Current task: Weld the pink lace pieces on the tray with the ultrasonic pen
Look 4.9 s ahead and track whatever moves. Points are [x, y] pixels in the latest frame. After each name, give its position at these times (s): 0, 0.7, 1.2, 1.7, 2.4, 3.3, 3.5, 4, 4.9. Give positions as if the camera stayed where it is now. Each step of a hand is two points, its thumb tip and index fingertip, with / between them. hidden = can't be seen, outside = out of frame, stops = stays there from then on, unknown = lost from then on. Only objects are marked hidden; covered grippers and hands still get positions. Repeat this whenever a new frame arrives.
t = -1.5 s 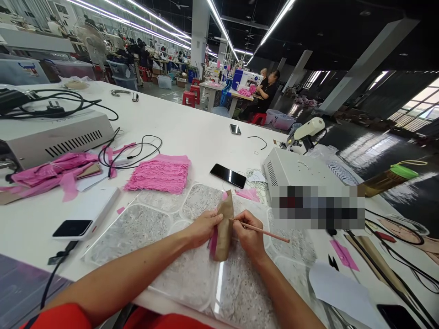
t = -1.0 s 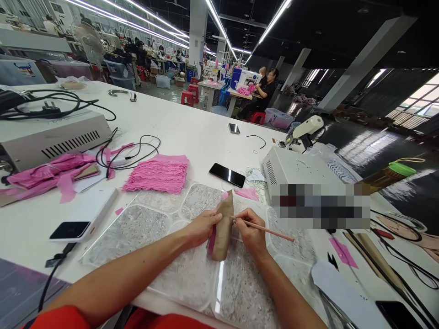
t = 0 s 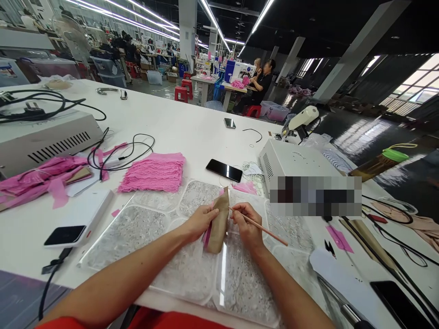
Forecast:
wooden pencil: [261, 228] [254, 221] [253, 220] [251, 219] [251, 231] [249, 226] stops
left hand: [225, 211]/[225, 215] [230, 212]/[231, 216] [230, 210]/[228, 209] [222, 211]/[223, 207] [214, 210]/[215, 213] stops
right hand: [234, 211]/[233, 211] [232, 204]/[230, 199] [233, 203]/[231, 197] [240, 200]/[233, 197] [227, 220]/[228, 222] [227, 213]/[227, 216] stops

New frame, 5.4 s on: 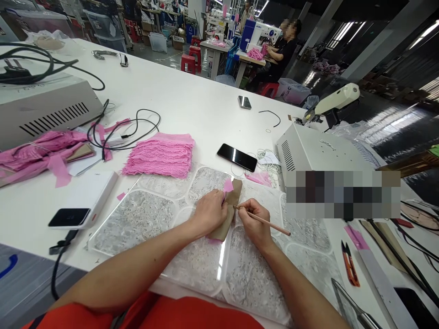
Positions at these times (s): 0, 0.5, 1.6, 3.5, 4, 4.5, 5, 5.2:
wooden pencil: [265, 221] [279, 216] [257, 205] [256, 206] [260, 210] stops
brown cardboard template with pink fabric: [228, 210] [225, 210] [229, 208] hidden [158, 118] stops
white paper pattern with dots: [379, 281] [379, 281] [379, 281] [379, 281] [415, 279] [386, 253] [146, 166] [149, 116]
left hand: [223, 203]/[223, 205] [221, 202]/[218, 205] [235, 209]/[232, 208] unknown
right hand: [240, 208]/[240, 212] [261, 197]/[257, 199] [244, 199]/[241, 191] [285, 202]/[275, 192] [368, 266]/[365, 265] [366, 231]/[356, 228] [201, 158]/[198, 140] [198, 124]/[200, 115]

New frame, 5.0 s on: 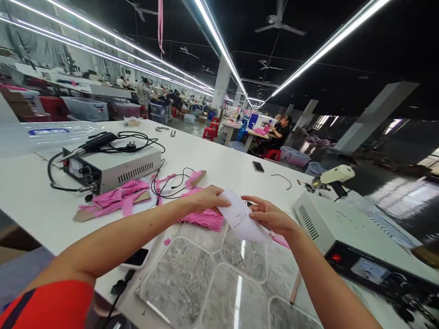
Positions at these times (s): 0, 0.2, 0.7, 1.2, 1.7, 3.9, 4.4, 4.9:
white paper pattern with dots: [240, 218] [232, 187] [200, 170] [198, 183] [193, 194] [206, 198] [209, 200] [205, 209]
left hand: [236, 205]/[234, 200] [223, 181]/[220, 177] [191, 170]/[189, 167] [187, 180]/[186, 177] [182, 191]/[182, 188] [206, 213]/[205, 214] [200, 203]/[209, 196] [204, 198]/[209, 193]
right hand: [250, 215]/[242, 198] [244, 188]/[243, 181] [217, 184]/[217, 186] [200, 191]/[202, 192] [202, 197]/[198, 196] [201, 198]/[199, 194] unknown

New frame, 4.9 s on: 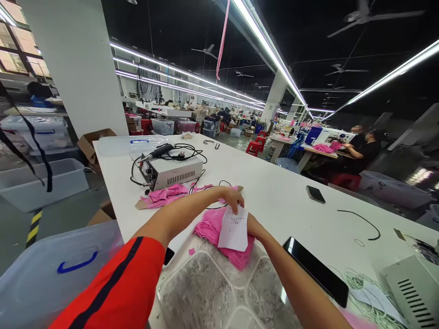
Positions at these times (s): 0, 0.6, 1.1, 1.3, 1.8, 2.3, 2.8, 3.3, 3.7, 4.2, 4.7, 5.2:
white paper pattern with dots: [235, 228] [232, 224] [236, 222] [234, 224] [231, 224] [229, 227] [228, 229] [227, 241] [237, 262] [249, 306] [255, 328] [254, 305]
stack of pink lace pieces: [223, 235] [223, 235] [223, 235] [223, 235] [224, 240] [227, 240] [224, 238] [227, 252] [239, 264] [250, 308] outside [258, 308]
left hand: [235, 214]/[242, 211] [228, 211]/[227, 207] [227, 206]/[224, 207] [219, 211]/[217, 204] [211, 236]/[216, 241] [222, 226]/[223, 228] [225, 222]/[224, 219] [229, 237]/[230, 234] [240, 252]/[240, 246] [257, 287]/[259, 288] [272, 321]/[268, 321] [265, 295]/[265, 294]
right hand: [233, 218]/[231, 212] [235, 212]/[231, 212] [233, 218]/[230, 217] [233, 222]/[229, 216] [233, 224]/[230, 221] [231, 226]/[230, 223] [229, 223]/[228, 224] [233, 239]/[230, 238] [241, 256]/[238, 254] [255, 295]/[248, 290] [266, 328]/[251, 305] [372, 297]/[373, 299]

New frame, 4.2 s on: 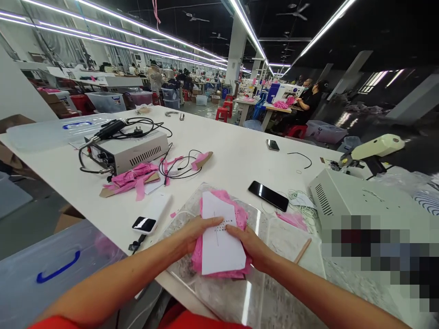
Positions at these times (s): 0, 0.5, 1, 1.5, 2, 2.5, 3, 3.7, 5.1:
white paper pattern with dots: [221, 234] [226, 245] [224, 232] [220, 229] [214, 246] [213, 278] [218, 276] [204, 258] [213, 268]
stack of pink lace pieces: [222, 235] [228, 246] [228, 233] [225, 228] [225, 243] [230, 269] [225, 276] [209, 247] [211, 255]
thin white elastic string: hidden hidden [302, 200] [285, 203] [269, 209] [252, 222] [223, 245] [221, 251] [208, 259]
left hand: [225, 221]/[228, 222] [236, 236]/[236, 238] [231, 223]/[232, 223] [228, 221]/[230, 219] [226, 237]/[230, 235] [227, 276]/[237, 259] [228, 270]/[228, 258] [215, 249]/[214, 233] [200, 281]/[208, 247]
right hand: [224, 226]/[220, 225] [230, 240]/[223, 233] [299, 201]/[299, 202] [290, 197]/[289, 200] [243, 227]/[241, 225] [258, 224]/[253, 232] [240, 278]/[217, 249] [239, 263]/[237, 287] [217, 250]/[215, 230]

